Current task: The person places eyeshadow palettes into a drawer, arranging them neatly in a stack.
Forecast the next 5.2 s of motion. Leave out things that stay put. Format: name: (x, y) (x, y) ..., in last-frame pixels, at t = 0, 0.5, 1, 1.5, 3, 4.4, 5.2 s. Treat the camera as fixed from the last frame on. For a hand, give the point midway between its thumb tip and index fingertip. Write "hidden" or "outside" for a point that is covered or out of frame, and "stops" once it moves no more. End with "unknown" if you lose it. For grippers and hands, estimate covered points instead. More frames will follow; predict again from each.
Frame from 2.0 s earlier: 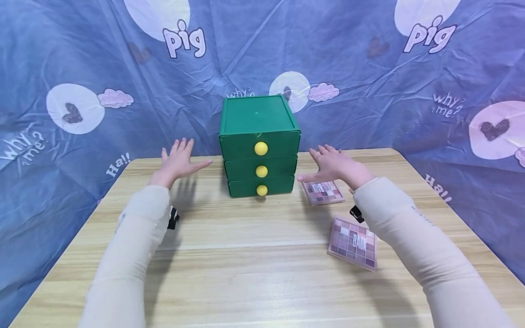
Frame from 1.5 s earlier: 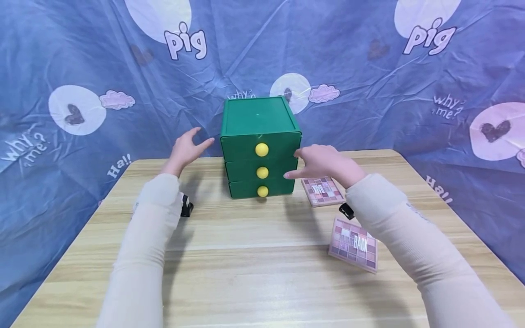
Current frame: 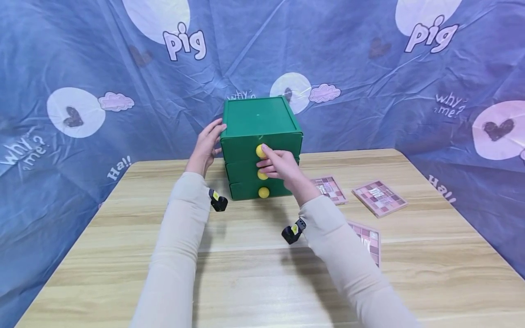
green drawer with yellow knob: (261, 147) (261, 148) (262, 152) (262, 158) (266, 182) (268, 195) (269, 195)
right hand: (265, 151) (264, 151) (265, 157) (267, 166) (271, 196) (273, 212) (299, 219)

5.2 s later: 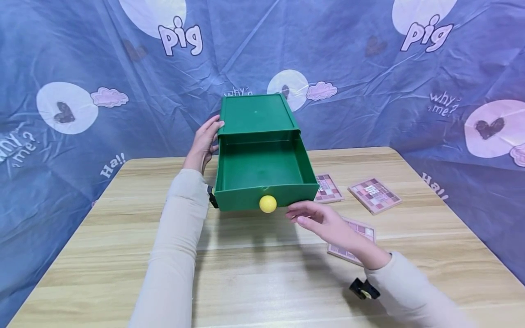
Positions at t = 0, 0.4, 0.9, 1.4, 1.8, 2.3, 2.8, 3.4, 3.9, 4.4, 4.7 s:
pink eyeshadow palette: (352, 242) (352, 242) (352, 242) (352, 241) (351, 240) (352, 238) (357, 222) (359, 181) (332, 153) (285, 150) (269, 155)
right hand: (298, 216) (326, 221) (357, 230) (366, 244) (367, 244) (368, 243) (375, 225) (379, 184) (351, 157) (301, 150) (282, 155)

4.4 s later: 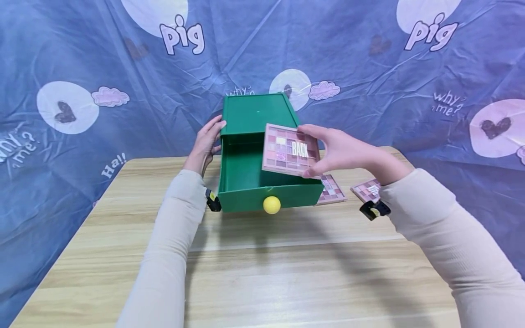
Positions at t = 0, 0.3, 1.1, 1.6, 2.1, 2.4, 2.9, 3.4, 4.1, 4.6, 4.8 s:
pink eyeshadow palette: (291, 151) (275, 156) (249, 171) (247, 177) stops
right hand: (306, 151) (287, 156) (260, 167) (258, 174) (257, 178) (255, 171) (265, 139) (298, 106) (329, 134) (334, 158) (335, 167)

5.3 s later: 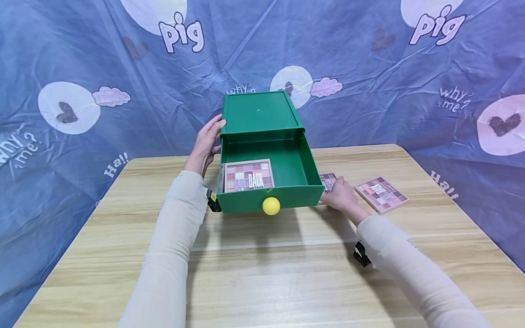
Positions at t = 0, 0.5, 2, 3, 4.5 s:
pink eyeshadow palette: (327, 184) (328, 184) (329, 169) (341, 126) (270, 139)
right hand: (336, 188) (336, 192) (340, 181) (356, 137) (289, 139)

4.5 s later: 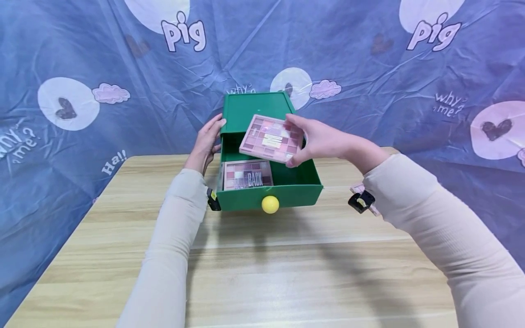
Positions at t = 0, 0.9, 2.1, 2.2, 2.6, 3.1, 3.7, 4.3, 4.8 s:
pink eyeshadow palette: (272, 139) (250, 170) (248, 174) stops
right hand: (290, 140) (267, 165) (263, 167) (263, 164) (270, 148) (307, 125) (358, 133) (379, 164) (389, 182)

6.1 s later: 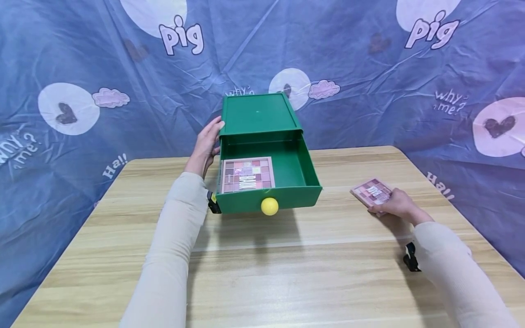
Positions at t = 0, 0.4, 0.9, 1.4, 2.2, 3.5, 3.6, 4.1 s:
pink eyeshadow palette: (374, 194) (368, 193) (361, 173) (353, 154) (340, 129) (266, 149) (261, 153) (250, 168)
right hand: (386, 206) (383, 200) (376, 182) (369, 165) (357, 136) (281, 146) (277, 150) (264, 164)

